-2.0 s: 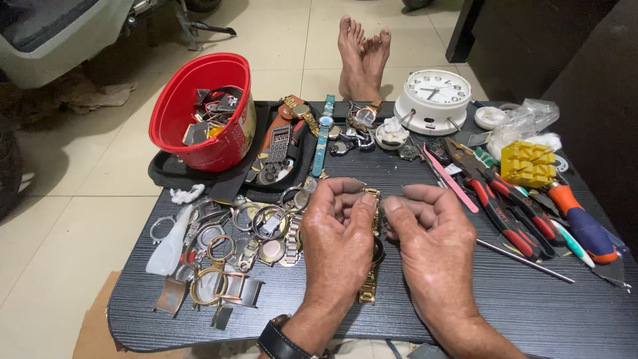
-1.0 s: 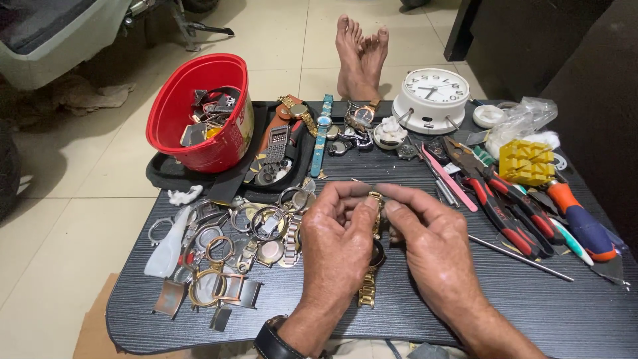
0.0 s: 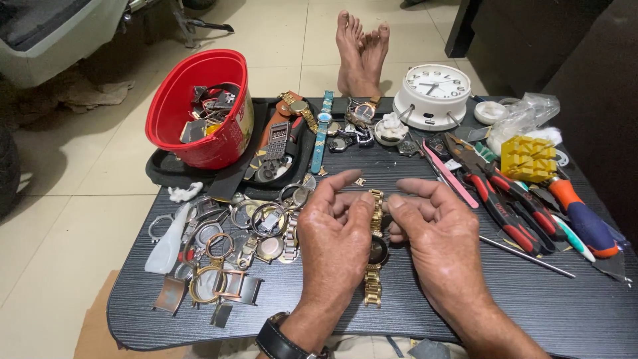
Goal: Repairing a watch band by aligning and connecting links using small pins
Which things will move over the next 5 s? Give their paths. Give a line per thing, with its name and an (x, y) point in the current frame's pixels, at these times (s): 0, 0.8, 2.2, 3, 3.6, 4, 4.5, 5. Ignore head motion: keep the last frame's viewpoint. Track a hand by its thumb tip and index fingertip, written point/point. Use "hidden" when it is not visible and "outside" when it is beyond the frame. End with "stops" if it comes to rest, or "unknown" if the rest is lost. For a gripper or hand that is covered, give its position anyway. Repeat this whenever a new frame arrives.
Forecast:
gold metal-band wristwatch: (377, 250) (377, 252) (379, 256) (390, 220) (396, 218) (396, 219) (398, 267) (400, 267)
small watchmaker's hammer: (514, 251) (514, 251) (514, 251) (514, 251) (443, 212) (415, 212) stops
left hand: (366, 207)/(359, 176) (369, 202)/(359, 175) (382, 211)/(395, 203) (377, 221)/(375, 221) (380, 223)/(374, 225) stops
right hand: (393, 206)/(397, 189) (393, 206)/(406, 189) (393, 208)/(388, 203) (412, 209)/(418, 205) (464, 229)/(473, 236) (434, 237)/(431, 229) stops

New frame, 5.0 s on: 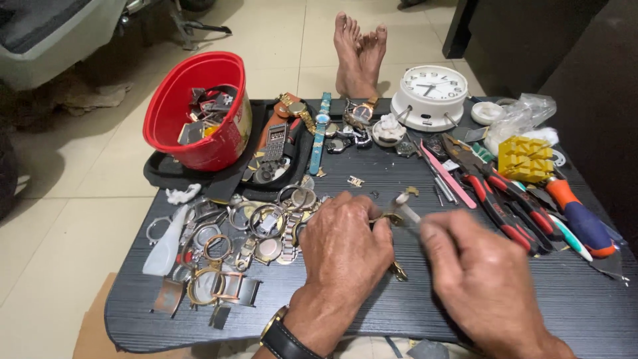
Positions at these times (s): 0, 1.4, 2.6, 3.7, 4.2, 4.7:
gold metal-band wristwatch: (397, 268) (403, 242) (395, 219) (396, 238) stops
small watchmaker's hammer: (411, 214) (521, 278) (445, 216) (419, 214) (422, 212) (415, 221)
left hand: (379, 224)/(372, 228) (393, 211)/(399, 206) (383, 221)/(381, 220) stops
right hand: (429, 234)/(424, 232) (426, 204)/(405, 190) (464, 236)/(479, 253) (445, 239)/(439, 236) (446, 239)/(441, 231) (437, 245)/(434, 244)

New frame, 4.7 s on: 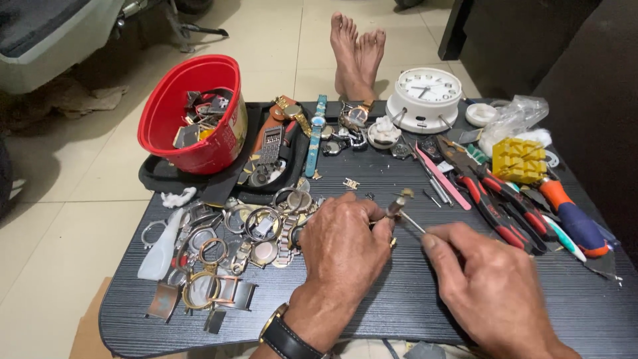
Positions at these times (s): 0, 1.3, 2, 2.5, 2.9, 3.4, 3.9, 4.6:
gold metal-band wristwatch: (393, 240) (393, 276) (383, 211) (400, 198) (365, 217) (365, 224) (381, 209) (391, 206)
small watchmaker's hammer: (412, 221) (521, 268) stops
left hand: (383, 225)/(379, 226) (386, 207)/(383, 206) (390, 214)/(390, 196) (396, 209)/(393, 215) (326, 168)/(339, 167) (303, 167)/(317, 175) (332, 189)/(338, 182) (393, 218)/(385, 198)
right hand: (434, 246)/(431, 244) (396, 195)/(389, 192) (420, 196)/(409, 178) (420, 195)/(418, 182) (390, 260)/(370, 211) (393, 231)/(392, 226) (429, 214)/(425, 183) (409, 217)/(408, 177)

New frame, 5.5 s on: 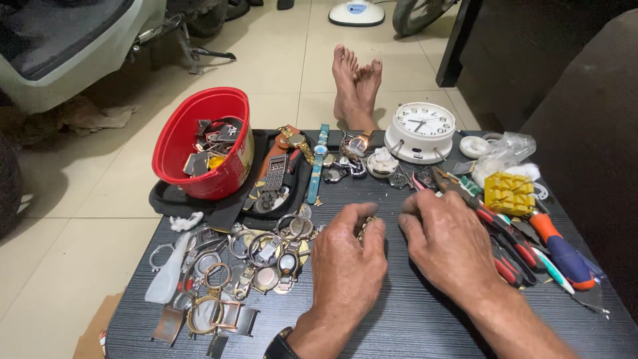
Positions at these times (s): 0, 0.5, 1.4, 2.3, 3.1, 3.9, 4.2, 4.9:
gold metal-band wristwatch: (366, 225) (376, 217) (387, 214) (393, 213) hidden hidden (402, 219) (402, 221)
left hand: (377, 227)/(373, 212) (381, 225)/(378, 200) (389, 227)/(382, 208) (392, 228)/(391, 208) (389, 220)/(389, 233) (391, 223)/(394, 229) (393, 228)/(398, 228) (393, 229)/(397, 227)
right hand: (407, 220)/(412, 221) (404, 224)/(406, 197) (404, 220)/(397, 215) (409, 215)/(401, 214) (402, 231)/(396, 242) (409, 224)/(401, 225) (415, 228)/(406, 219) (415, 227)/(411, 216)

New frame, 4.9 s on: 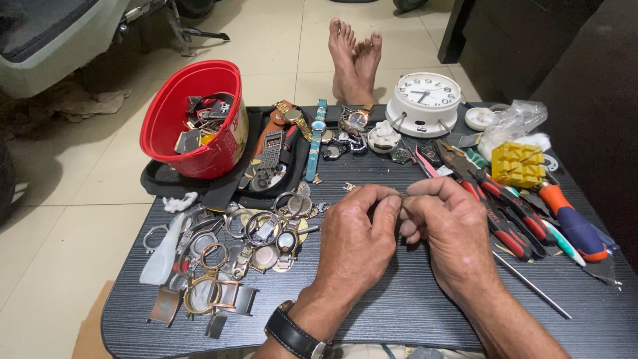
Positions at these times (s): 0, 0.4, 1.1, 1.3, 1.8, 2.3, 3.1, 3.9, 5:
gold metal-band wristwatch: (402, 197) (401, 203) (392, 212) (385, 210) (380, 219) (382, 226) (383, 220) (388, 212) (369, 229)
small gold clasp piece: hidden hidden (394, 191) (400, 189) (399, 183) (406, 179) (402, 183) (403, 181) (408, 180)
left hand: (392, 205)/(396, 203) (390, 200)/(394, 210) (383, 194)/(390, 205) (373, 194)/(394, 199) (383, 195)/(379, 173) (382, 196)/(380, 171) (383, 197)/(384, 176) (387, 199)/(389, 177) (375, 196)/(376, 173)
right hand: (415, 203)/(410, 193) (420, 202)/(411, 190) (409, 204)/(400, 214) (420, 199)/(407, 206) (416, 196)/(405, 202) (423, 191)/(411, 196) (421, 191)/(410, 199) (421, 188)/(410, 196) (429, 187)/(419, 192)

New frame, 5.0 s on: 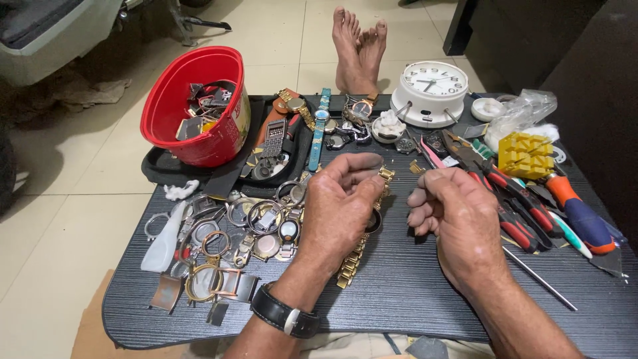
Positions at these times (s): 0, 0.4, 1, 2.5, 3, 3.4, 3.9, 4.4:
gold metal-band wristwatch: (372, 220) (378, 227) (382, 229) (352, 271) (351, 262) stops
left hand: (378, 187)/(379, 163) (388, 190)/(385, 167) (390, 191)/(390, 169) (347, 174)/(346, 174) (329, 170)/(329, 172) (331, 169)/(333, 172) (324, 168)/(326, 172) (323, 165)/(328, 166)
right hand: (432, 178)/(422, 183) (425, 181)/(414, 189) (422, 183)/(410, 195) (372, 230)/(378, 187) (362, 238)/(355, 194) (373, 244)/(364, 209) (357, 224)/(362, 228) (353, 203)/(352, 204)

